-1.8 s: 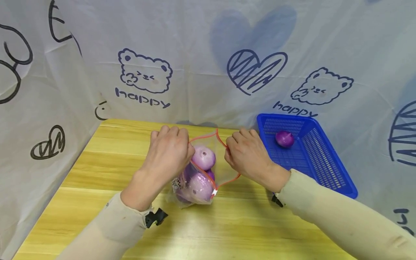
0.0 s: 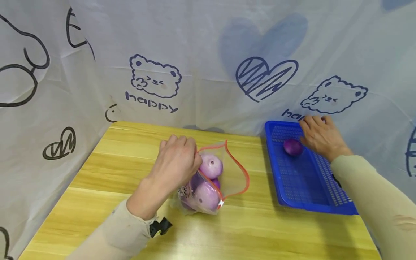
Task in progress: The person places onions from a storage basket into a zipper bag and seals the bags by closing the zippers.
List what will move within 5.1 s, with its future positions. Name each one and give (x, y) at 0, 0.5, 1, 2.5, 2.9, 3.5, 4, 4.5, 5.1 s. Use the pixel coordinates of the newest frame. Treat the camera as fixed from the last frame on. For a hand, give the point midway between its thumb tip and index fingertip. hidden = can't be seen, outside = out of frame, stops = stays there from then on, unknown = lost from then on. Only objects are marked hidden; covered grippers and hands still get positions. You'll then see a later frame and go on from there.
dark purple onion: (293, 147) (293, 147) (291, 146) (288, 145) (289, 142) (289, 140) (288, 137) (285, 135) (285, 132)
right hand: (296, 130) (291, 138) (290, 141) (287, 146) (287, 144) (288, 142) (287, 139) (284, 136) (284, 133)

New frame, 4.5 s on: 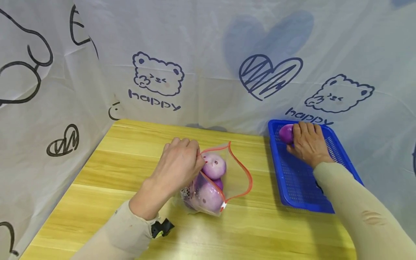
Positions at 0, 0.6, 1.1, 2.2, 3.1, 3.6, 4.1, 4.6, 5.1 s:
clear zipper bag with red seal: (213, 181) (213, 180) (212, 179) (212, 178) (212, 178) (212, 179) (206, 184) (202, 185) (204, 182)
dark purple onion: (289, 134) (289, 131) (288, 128) (291, 129) (281, 130) (256, 141) (215, 168) (208, 167) (202, 168)
left hand: (195, 157) (195, 156) (194, 154) (190, 150) (190, 151) (190, 151) (194, 152) (194, 150) (190, 149)
right hand: (287, 136) (287, 132) (286, 130) (290, 130) (280, 131) (256, 142) (219, 166) (211, 166) (241, 170)

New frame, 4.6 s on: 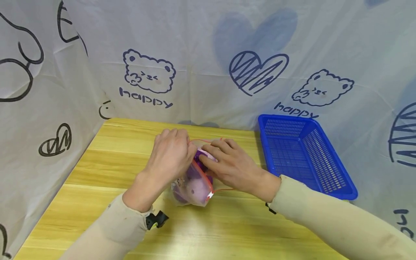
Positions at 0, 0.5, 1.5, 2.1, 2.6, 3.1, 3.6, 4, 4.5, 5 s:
clear zipper bag with red seal: (196, 178) (198, 175) (209, 166) (205, 157) (202, 157) (203, 161) stops
dark purple onion: (202, 161) (196, 162) (199, 160) (196, 150) (194, 157) (195, 154) stops
left hand: (187, 145) (184, 144) (183, 133) (161, 139) (164, 146) (161, 141) (161, 140) (161, 139) (158, 137) (156, 138)
right hand: (204, 160) (233, 163) (223, 148) (247, 141) (239, 145) (245, 143) stops

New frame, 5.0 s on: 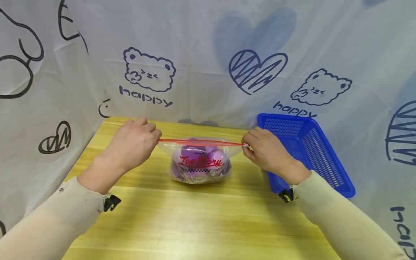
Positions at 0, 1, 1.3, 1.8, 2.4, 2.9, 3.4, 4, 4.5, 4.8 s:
left hand: (156, 136) (153, 147) (159, 141) (166, 142) (165, 142) (162, 142) (162, 143) (161, 143) (167, 143) (190, 151)
right hand: (242, 142) (243, 139) (244, 140) (250, 147) (244, 150) (243, 153) (242, 154) stops

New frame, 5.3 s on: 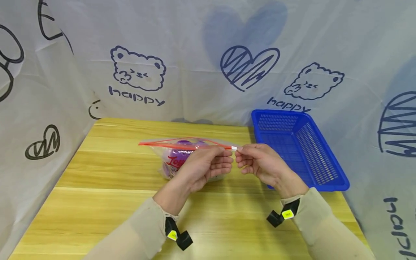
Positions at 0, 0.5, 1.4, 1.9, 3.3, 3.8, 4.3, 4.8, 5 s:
clear zipper bag with red seal: (188, 155) (188, 156) (193, 152) (193, 153) (195, 153) (195, 153) (196, 153) (206, 158) (205, 158)
left hand: (225, 151) (230, 150) (226, 150) (222, 149) (219, 148) (217, 147) (219, 148) (208, 144) (200, 143)
right hand: (234, 151) (235, 152) (238, 153) (234, 153) (237, 151) (237, 150) (238, 151) (244, 149) (244, 148)

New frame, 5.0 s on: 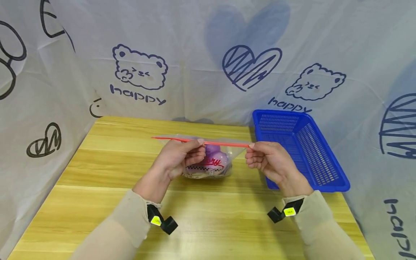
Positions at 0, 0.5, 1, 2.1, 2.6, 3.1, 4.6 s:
clear zipper bag with red seal: (207, 157) (205, 157) (204, 157) (204, 157) (204, 156) (198, 165) (193, 156)
dark purple onion: hidden hidden (200, 150) (197, 150) (197, 150) (189, 157) hidden
left hand: (202, 143) (199, 145) (191, 141) (173, 138) (166, 135) (154, 141) unknown

